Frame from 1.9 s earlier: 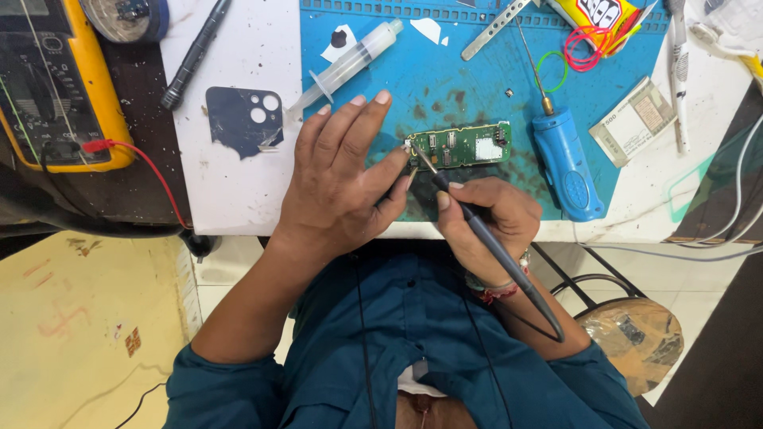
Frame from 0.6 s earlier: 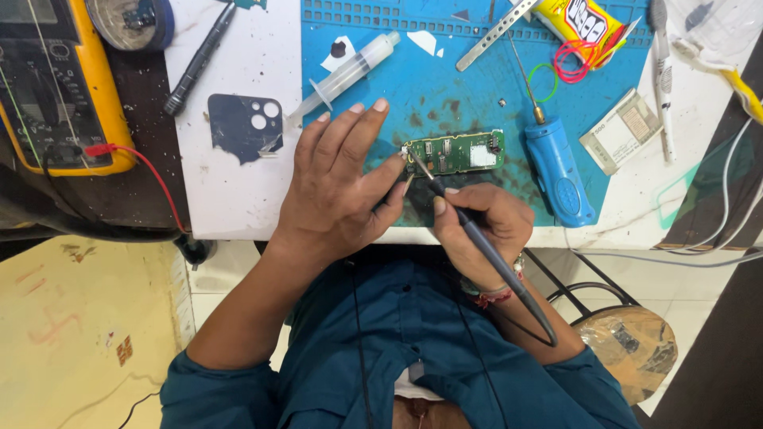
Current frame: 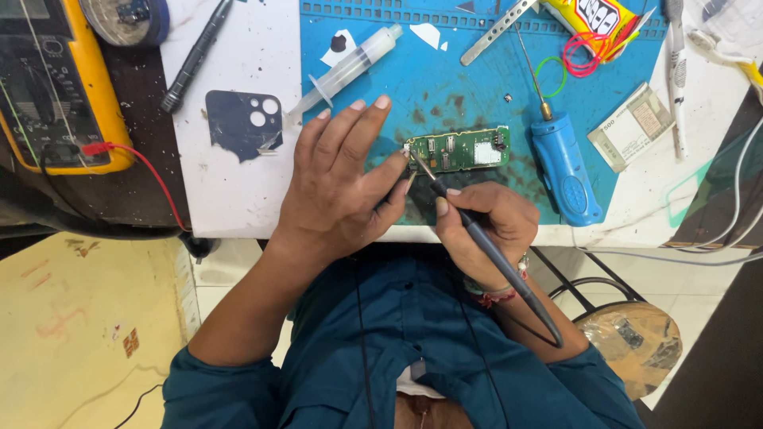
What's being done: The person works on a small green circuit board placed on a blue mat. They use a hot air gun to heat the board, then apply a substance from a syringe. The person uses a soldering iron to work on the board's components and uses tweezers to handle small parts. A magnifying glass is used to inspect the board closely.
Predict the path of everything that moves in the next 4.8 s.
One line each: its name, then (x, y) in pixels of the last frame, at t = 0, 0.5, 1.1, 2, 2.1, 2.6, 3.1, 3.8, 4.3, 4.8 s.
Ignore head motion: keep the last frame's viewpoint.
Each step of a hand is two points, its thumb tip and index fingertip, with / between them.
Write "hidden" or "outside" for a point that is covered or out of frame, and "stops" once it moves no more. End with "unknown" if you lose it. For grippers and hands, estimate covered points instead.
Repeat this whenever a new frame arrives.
small green circuit board: (458, 151) (458, 152) (456, 151) (458, 153) (457, 149) (451, 152) (451, 152) (436, 169) (424, 181) (422, 181)
dark gray soldering iron: (484, 241) (485, 241) (483, 241) (485, 241) (482, 239) (504, 232) (509, 262) (513, 257) (486, 248) (504, 251)
left hand: (405, 183)/(398, 158) (406, 184)/(398, 158) (405, 183)/(398, 159) (406, 183)/(399, 156) (405, 183)/(400, 156) (402, 185)/(394, 154) (414, 206)/(405, 145) (411, 217)/(406, 181) (397, 208)/(407, 187) (435, 219)/(436, 184)
right hand: (444, 202)/(456, 196) (444, 200)/(456, 195) (443, 200)/(454, 196) (443, 198)/(455, 194) (443, 198)/(454, 192) (474, 203)/(490, 188) (486, 233)/(580, 187) (483, 227)/(514, 210) (467, 203)/(475, 199) (471, 209)/(506, 201)

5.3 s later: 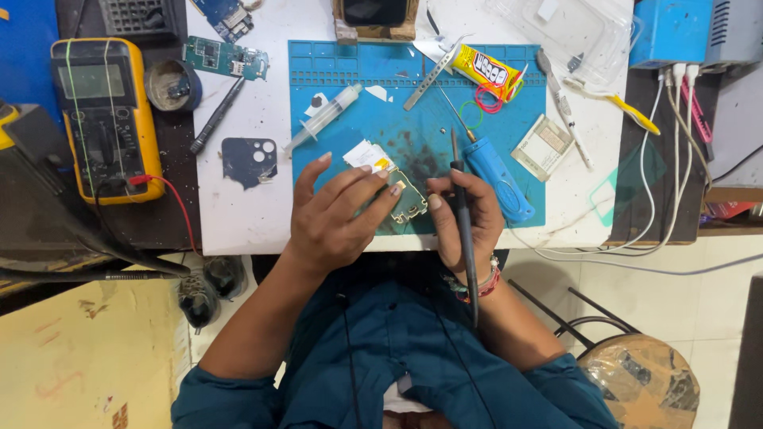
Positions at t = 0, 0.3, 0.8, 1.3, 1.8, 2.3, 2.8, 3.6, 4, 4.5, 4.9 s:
small green circuit board: (387, 185) (389, 186) (385, 177) (399, 179) (399, 166) (406, 171) (399, 179) (409, 181) stops
dark gray soldering iron: (464, 220) (465, 225) (471, 232) (462, 234) (438, 222) (505, 246) (498, 278) (519, 282) (468, 261) (434, 238) (431, 234)
left hand: (378, 199)/(396, 189) (387, 206)/(399, 196) (378, 175)/(386, 146) (400, 181)/(388, 141) (392, 214)/(383, 163) (400, 213)/(403, 166) (391, 201)/(391, 157) (401, 205)/(390, 155) (373, 213)/(358, 190) (371, 206)/(358, 186) (371, 205)/(359, 185)
right hand: (437, 201)/(454, 176) (438, 204)/(455, 180) (447, 208)/(465, 184) (429, 226)/(461, 199) (430, 202)/(424, 184) (498, 222)/(488, 200) (476, 248)/(481, 240) (498, 253)/(498, 246) (429, 231)/(436, 220) (393, 210)/(402, 202) (389, 209)/(399, 200)

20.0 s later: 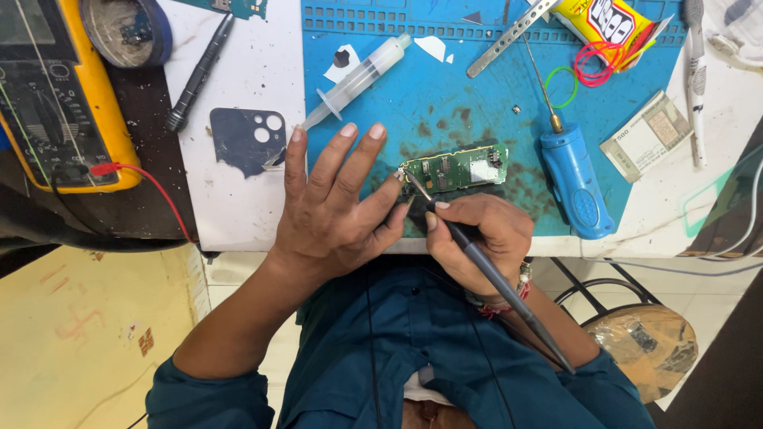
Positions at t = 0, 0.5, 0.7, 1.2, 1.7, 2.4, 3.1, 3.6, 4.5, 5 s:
dark gray soldering iron: (482, 262) (507, 262) (521, 275) (513, 278) (491, 295) (496, 303) (489, 289) (505, 282) (492, 288) (520, 270)
small white magnifying loupe: hidden hidden hidden hidden hidden hidden hidden (334, 38) (406, 254) (396, 211)
left hand: (403, 204)/(394, 178) (394, 201)/(378, 188) (358, 199)/(335, 220) (375, 206)/(347, 227) (356, 193)/(343, 188) (357, 192)/(346, 184) unknown
right hand: (429, 215)/(444, 208) (464, 222)/(479, 212) (475, 231)/(488, 224) (463, 235)/(474, 229) (424, 244)/(435, 244) (435, 257)/(443, 257) (444, 240)/(458, 240) (470, 231)/(477, 215) (443, 252)/(459, 235) (491, 227)/(512, 186)

